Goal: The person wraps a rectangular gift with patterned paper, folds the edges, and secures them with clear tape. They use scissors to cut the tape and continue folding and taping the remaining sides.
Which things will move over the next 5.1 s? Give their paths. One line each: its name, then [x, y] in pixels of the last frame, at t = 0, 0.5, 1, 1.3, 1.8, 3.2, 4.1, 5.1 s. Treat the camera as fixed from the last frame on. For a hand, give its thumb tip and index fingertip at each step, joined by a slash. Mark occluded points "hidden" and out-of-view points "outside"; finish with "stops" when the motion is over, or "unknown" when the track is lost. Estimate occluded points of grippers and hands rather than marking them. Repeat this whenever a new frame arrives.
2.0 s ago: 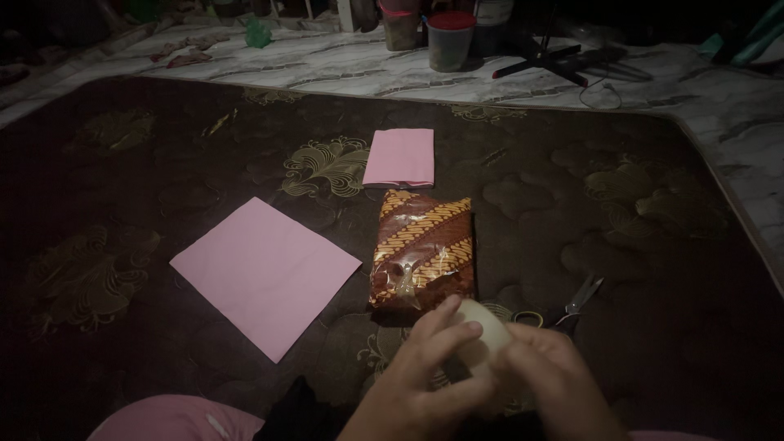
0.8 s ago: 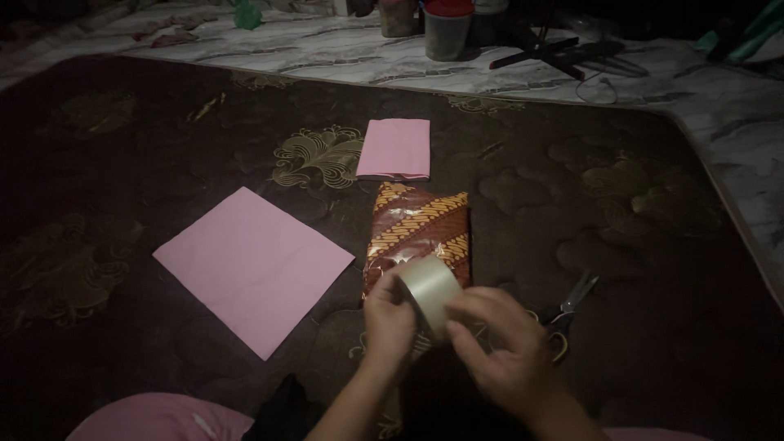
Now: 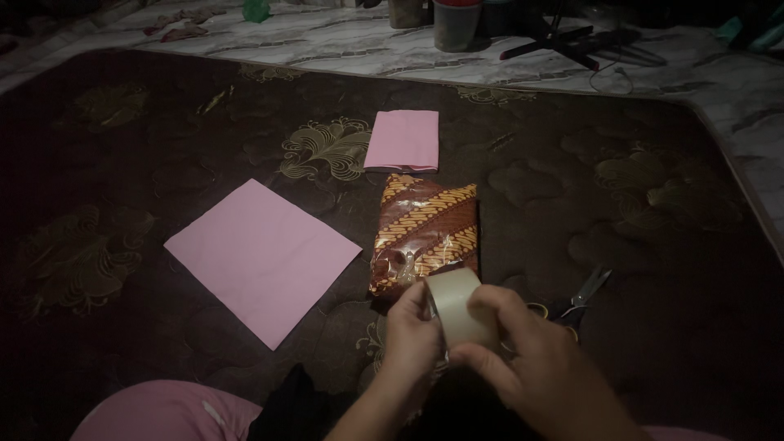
roll of clear tape: [462, 312] [476, 320] [483, 328] [487, 333] [478, 338] [476, 337] [474, 340] [458, 328]
left hand: [452, 312]/[454, 286] [479, 314]/[477, 286] [472, 312]/[474, 281] [467, 312]/[475, 281] [477, 332]/[478, 293] [445, 295]/[471, 276] [445, 293]/[458, 288] [435, 291]/[441, 286]
right hand: [461, 351]/[476, 303] [475, 351]/[486, 308] [509, 339]/[478, 334] [524, 333]/[500, 338] [510, 356]/[468, 350] [494, 349]/[481, 331] [508, 345]/[493, 327] [486, 349]/[473, 321]

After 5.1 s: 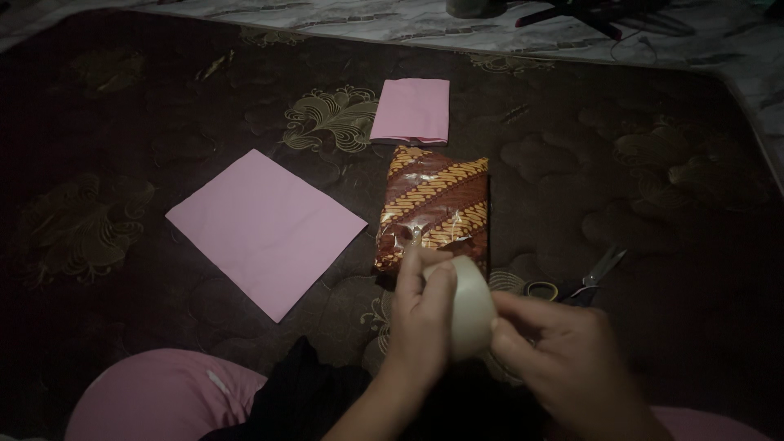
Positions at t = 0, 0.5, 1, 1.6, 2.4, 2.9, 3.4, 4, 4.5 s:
roll of clear tape: [467, 307] [466, 321] [465, 309] [455, 304] [439, 299] [431, 295] [424, 295] [430, 302] [430, 297]
left hand: [444, 268]/[450, 264] [441, 270]/[464, 277] [439, 268]/[447, 267] [432, 264]/[432, 265] [416, 262]/[407, 261] [420, 264]/[399, 265] [405, 264]/[389, 262] [420, 265]/[406, 264] [422, 254]/[406, 252]
right hand: [496, 330]/[482, 300] [506, 334]/[488, 305] [493, 324]/[486, 299] [478, 318]/[478, 293] [478, 307]/[478, 284] [462, 306]/[465, 296] [487, 280]/[484, 271] [454, 316]/[443, 311] [454, 301]/[445, 315]

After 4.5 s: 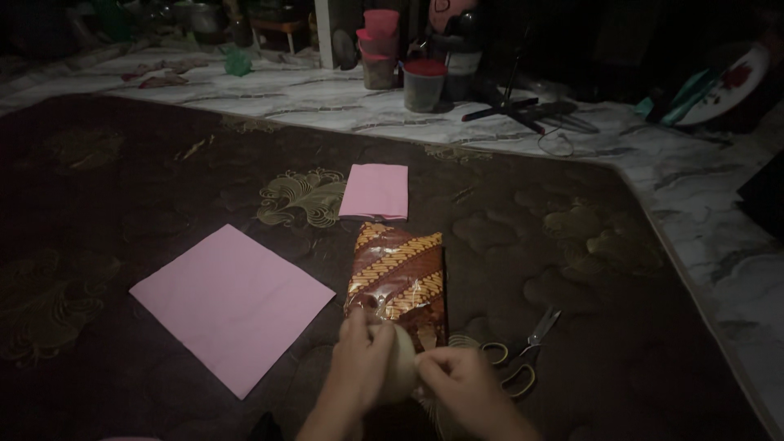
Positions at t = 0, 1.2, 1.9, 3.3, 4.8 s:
roll of clear tape: [396, 361] [385, 294] [397, 333] [385, 340] [378, 345]
left hand: [387, 321]/[373, 320] [381, 255]/[363, 251] [409, 348]/[384, 292] [401, 374]/[364, 302] [399, 375]/[362, 313]
right hand: [417, 363]/[410, 378] [401, 304]/[398, 318] [432, 326]/[425, 320] [415, 344]/[413, 334] [413, 341]/[408, 335]

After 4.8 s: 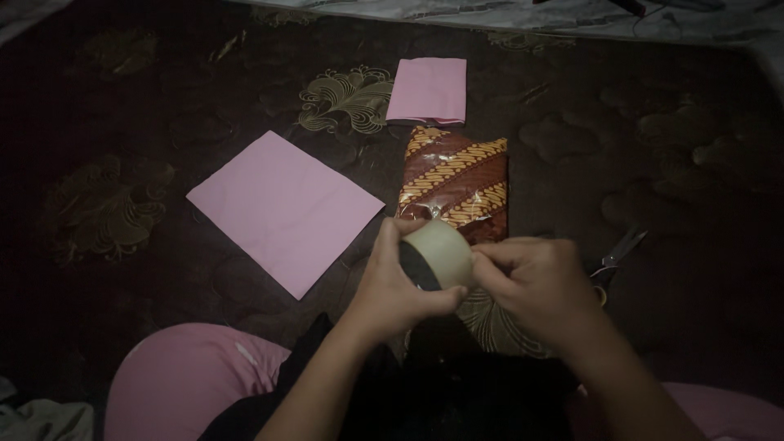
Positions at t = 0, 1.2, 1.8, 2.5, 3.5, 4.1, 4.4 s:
roll of clear tape: [436, 260] [439, 259] [442, 259] [437, 253] [444, 240] [458, 257] [469, 266]
left hand: [460, 292]/[417, 225] [451, 299]/[417, 220] [445, 302]/[423, 219] [467, 286]/[416, 219] [472, 262]/[425, 210] [466, 272]/[441, 225] [466, 267]/[453, 226]
right hand: [477, 258]/[469, 251] [477, 262]/[471, 256] [473, 266]/[466, 266] [468, 253]/[466, 241] [484, 249]/[476, 240] [493, 246]/[479, 250] [512, 249]/[500, 254]

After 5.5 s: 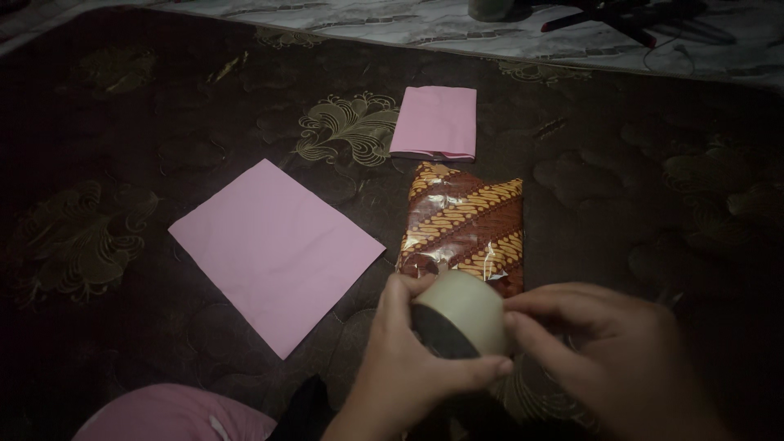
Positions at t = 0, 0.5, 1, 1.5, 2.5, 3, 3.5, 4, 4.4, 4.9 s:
roll of clear tape: [461, 320] [455, 313] [443, 324] [451, 337] [487, 321] [519, 335] [417, 302] [404, 295] [404, 298] [416, 292]
scissors with black and yellow handles: [648, 326] [648, 326] [648, 326] [648, 326] [629, 307] [620, 298] [468, 329] [459, 321] [457, 314] [469, 302]
left hand: [503, 367]/[432, 289] [499, 364]/[422, 277] [473, 358]/[416, 288] [483, 384]/[440, 302] [518, 353]/[464, 280] [540, 370]/[493, 278] [448, 340]/[393, 260] [435, 324]/[379, 260] [440, 325]/[380, 261] [448, 316]/[385, 263]
right hand: [518, 325]/[515, 309] [509, 324]/[513, 314] [524, 287]/[514, 282] [493, 338]/[484, 337] [590, 275]/[606, 306] [603, 282]/[595, 290] [462, 349]/[453, 303] [468, 338]/[456, 293] [462, 328]/[449, 291] [473, 317]/[476, 276]

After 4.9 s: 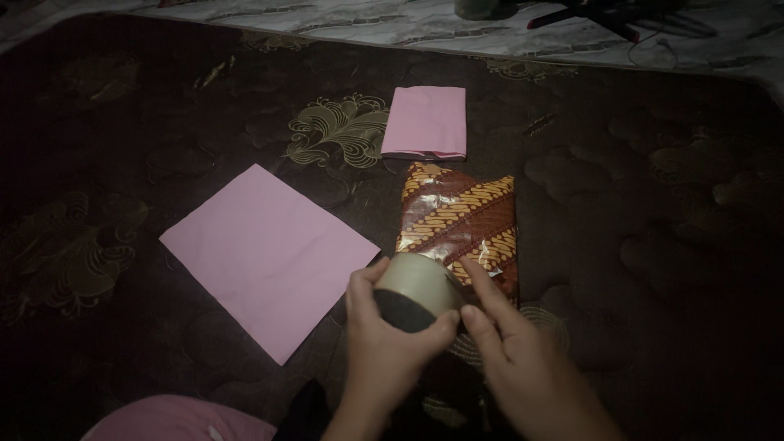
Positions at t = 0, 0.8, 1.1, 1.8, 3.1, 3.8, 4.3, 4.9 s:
roll of clear tape: [416, 294] [417, 292] [408, 361] [419, 334] [454, 371] [471, 303] [474, 311] [463, 306]
scissors with black and yellow handles: [470, 301] [475, 297] [631, 262] [467, 327] [527, 314] [528, 256] [566, 176] [541, 218]
left hand: [449, 317]/[385, 266] [446, 311]/[397, 267] [439, 382]/[385, 316] [419, 353]/[404, 295] [445, 419]/[447, 324] [509, 327]/[464, 269] [501, 369]/[470, 266] [477, 306]/[465, 247]
right hand: [473, 316]/[475, 275] [480, 311]/[492, 272] [638, 215]/[645, 191] [468, 346]/[460, 280] [492, 310]/[487, 315] [483, 237]/[485, 247] [515, 173]/[517, 181] [483, 214]/[487, 220]

